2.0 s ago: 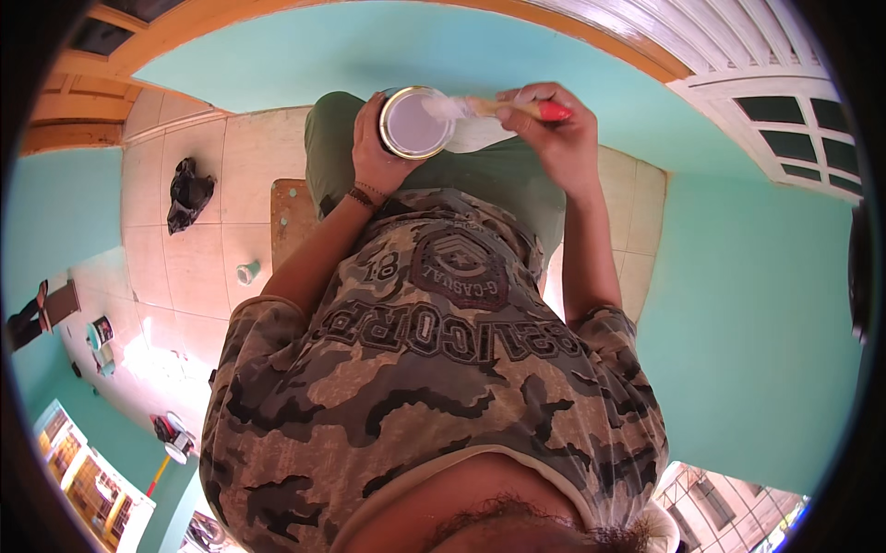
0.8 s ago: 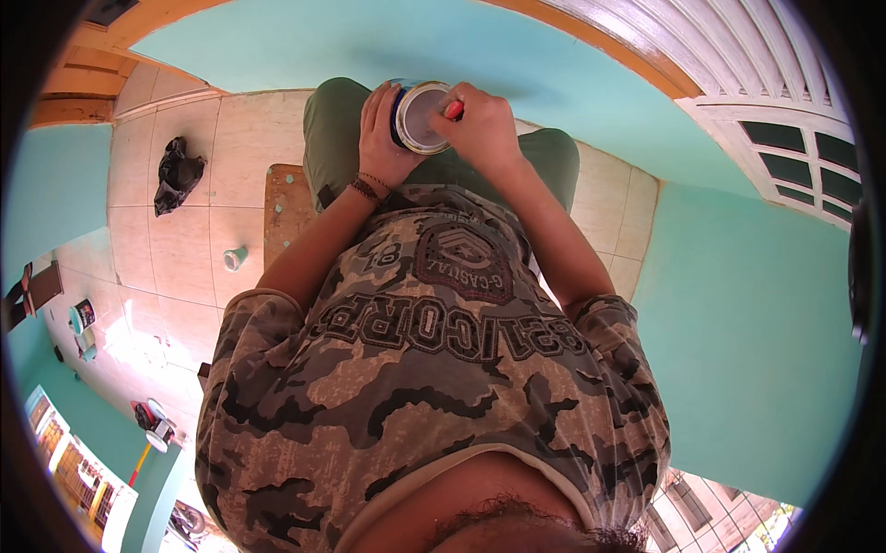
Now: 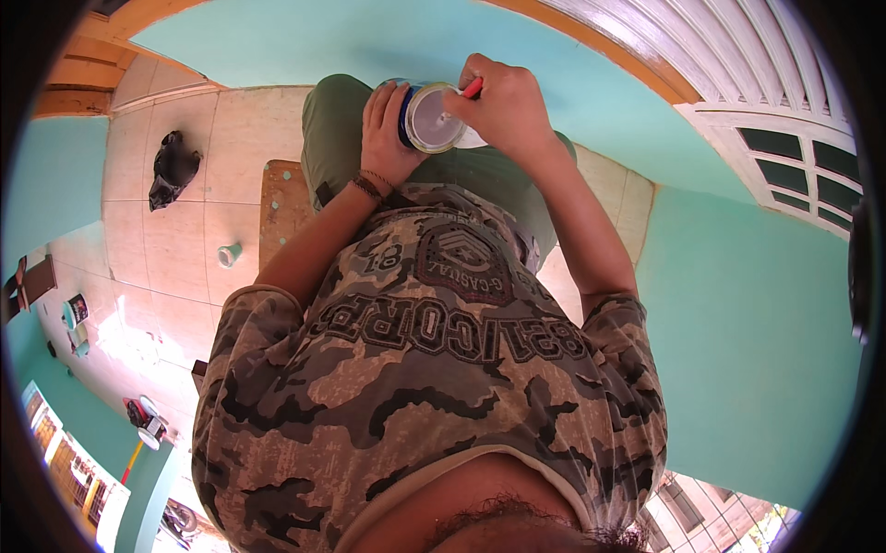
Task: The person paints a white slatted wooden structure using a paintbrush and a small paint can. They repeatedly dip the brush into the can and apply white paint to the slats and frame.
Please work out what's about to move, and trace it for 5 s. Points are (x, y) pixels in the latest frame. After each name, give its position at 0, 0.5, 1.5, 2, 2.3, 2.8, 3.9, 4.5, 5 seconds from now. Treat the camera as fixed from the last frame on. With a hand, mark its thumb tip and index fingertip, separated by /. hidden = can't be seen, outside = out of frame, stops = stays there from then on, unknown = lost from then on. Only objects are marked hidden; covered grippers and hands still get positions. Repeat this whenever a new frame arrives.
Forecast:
paintbrush with red-tipped handle: (461, 100) (470, 109) (475, 119) (478, 104) (468, 106) (464, 106) (478, 121) (482, 118) (480, 104)
right hand: (450, 97)/(470, 90) (460, 109)/(480, 100) (491, 115)/(481, 114) (473, 107)/(482, 94) (461, 113)/(473, 101) (470, 109)/(458, 96) (492, 128)/(487, 117) (494, 117)/(494, 106) (493, 98)/(493, 93)

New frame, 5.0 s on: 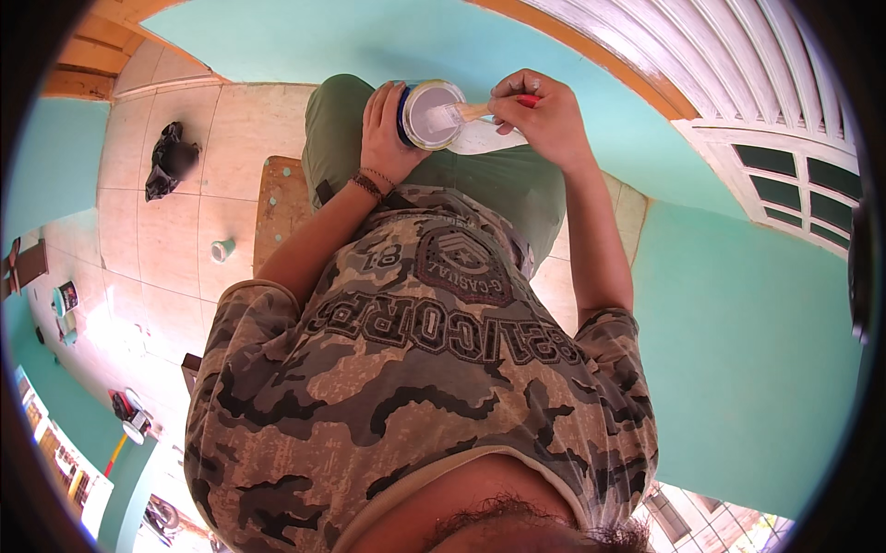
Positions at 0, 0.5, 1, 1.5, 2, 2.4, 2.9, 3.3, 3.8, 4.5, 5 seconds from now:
small paint can: (432, 115) (431, 114) (428, 113) (422, 116) (410, 115) (394, 112) (392, 113) (386, 112) (394, 114) (387, 112) (386, 105)
paintbrush with red-tipped handle: (482, 109) (513, 119) (496, 134) (562, 100) (658, 153) (645, 110) (698, 140) (615, 63) (698, 144) (670, 111) (638, 65)
left hand: (435, 141)/(402, 85) (433, 140)/(402, 85) (430, 141)/(398, 84) (440, 148)/(399, 85) (429, 150)/(392, 84) (412, 149)/(375, 83) (411, 149)/(375, 83) (407, 149)/(370, 84) (412, 150)/(376, 83) (406, 149)/(372, 81) (405, 143)/(374, 75)
right hand: (495, 104)/(496, 100) (531, 110)/(530, 107) (513, 140)/(511, 134) (595, 135)/(589, 128) (677, 178)/(667, 166) (664, 129)/(661, 123) (689, 129)/(702, 134) (601, 57)/(618, 56) (698, 141)/(702, 147) (672, 114)/(678, 116) (630, 62)/(647, 66)

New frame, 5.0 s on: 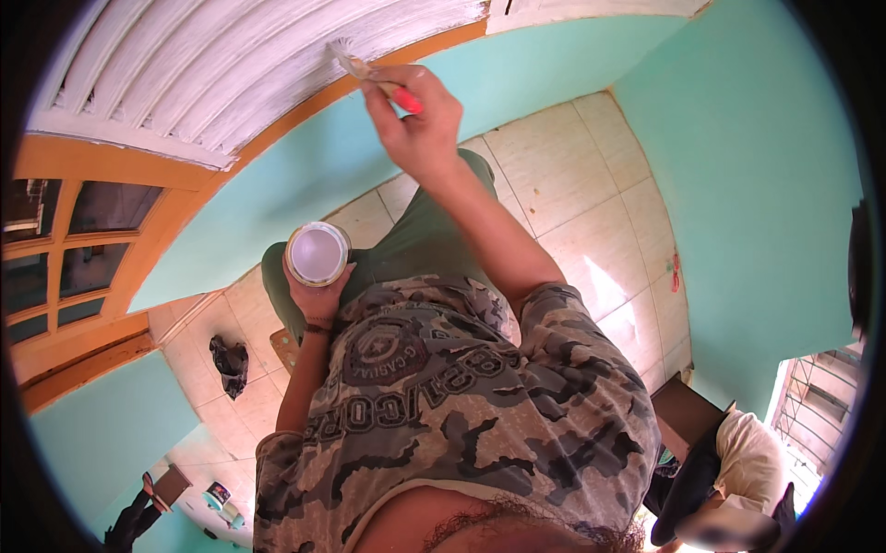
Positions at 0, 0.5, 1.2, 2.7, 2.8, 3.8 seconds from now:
paintbrush with red-tipped handle: (377, 79) (534, 40) (536, 44) (507, 50) (509, 53) (402, 80)
right hand: (371, 85)/(380, 72) (528, 40)/(538, 38) (543, 39)/(551, 42) (516, 48)/(523, 57) (517, 51)/(525, 60) (404, 97)/(400, 91)

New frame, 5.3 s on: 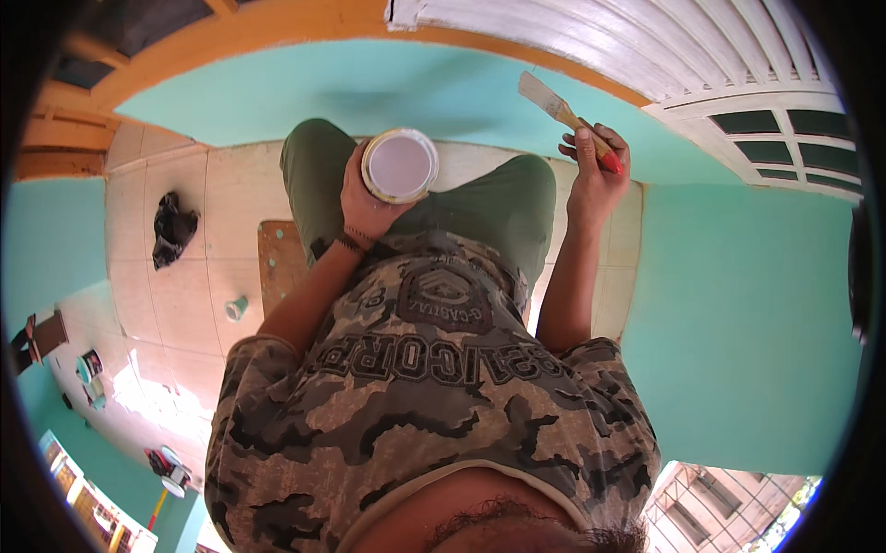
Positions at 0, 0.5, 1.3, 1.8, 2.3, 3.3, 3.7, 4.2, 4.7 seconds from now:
paintbrush with red-tipped handle: (570, 120) (502, 143) (423, 166) (433, 164) (451, 147) (450, 151) (447, 159) (420, 141) (451, 144)
left hand: (418, 191)/(366, 140) (423, 186)/(382, 132) stops
right hand: (583, 130)/(590, 127) (515, 151)/(522, 138) (419, 171)/(422, 156) (429, 169)/(436, 153) (447, 152)/(456, 135) (443, 159)/(451, 143) (451, 169)/(443, 156) (410, 151)/(424, 133) (441, 150)/(454, 134)

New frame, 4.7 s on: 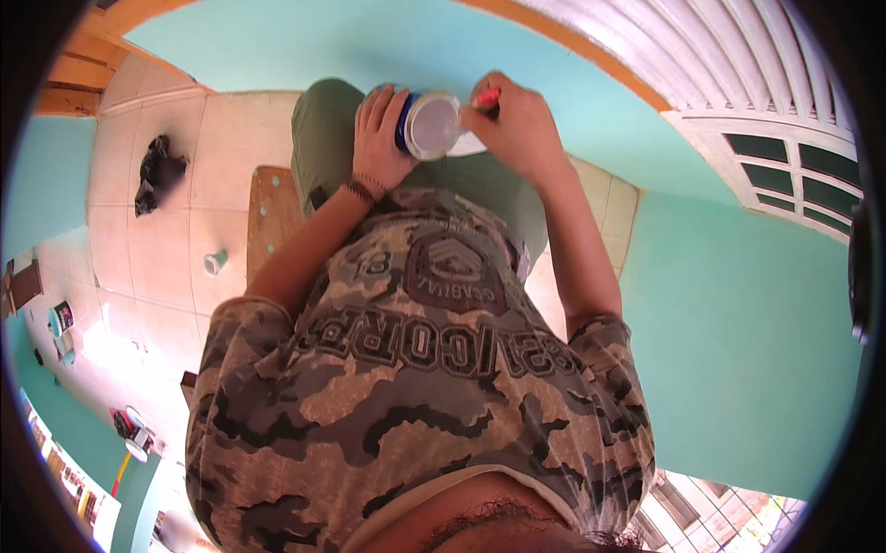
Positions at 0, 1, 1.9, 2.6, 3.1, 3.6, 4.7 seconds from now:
small paint can: (429, 126) (410, 118) (419, 125) (419, 126) (415, 125) stops
paintbrush with red-tipped handle: (476, 106) (517, 57) (513, 27) (502, 28) (511, 26) (533, 36) (558, 48)
left hand: (424, 145)/(407, 90) (426, 146)/(381, 93) stops
right hand: (465, 110)/(480, 97) (516, 69)/(533, 77) (502, 42)/(527, 55) (489, 42)/(515, 53) (498, 40)/(522, 53) (517, 52)/(540, 66) (544, 64)/(562, 78)

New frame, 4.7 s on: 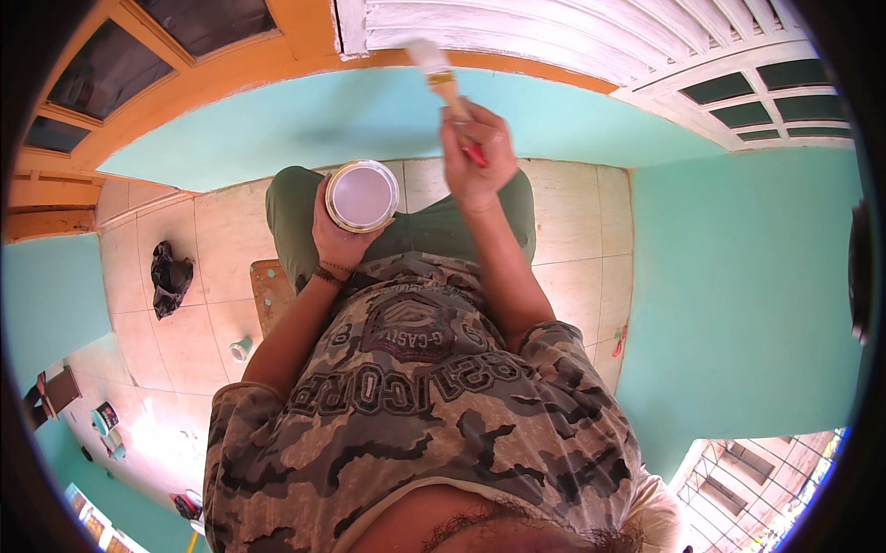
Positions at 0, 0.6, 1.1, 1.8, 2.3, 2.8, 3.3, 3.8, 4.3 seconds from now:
paintbrush with red-tipped handle: (450, 97) (518, 121) (484, 90) (523, 93) (475, 86) (507, 88) (554, 108) (505, 104) (534, 107)
right hand: (443, 116)/(461, 125) (533, 136)/(549, 131) (501, 95)/(508, 86) (526, 97)/(537, 93) (480, 94)/(494, 91) (505, 90)/(518, 92) (553, 111)/(564, 118) (493, 107)/(510, 116) (524, 106)/(532, 118)

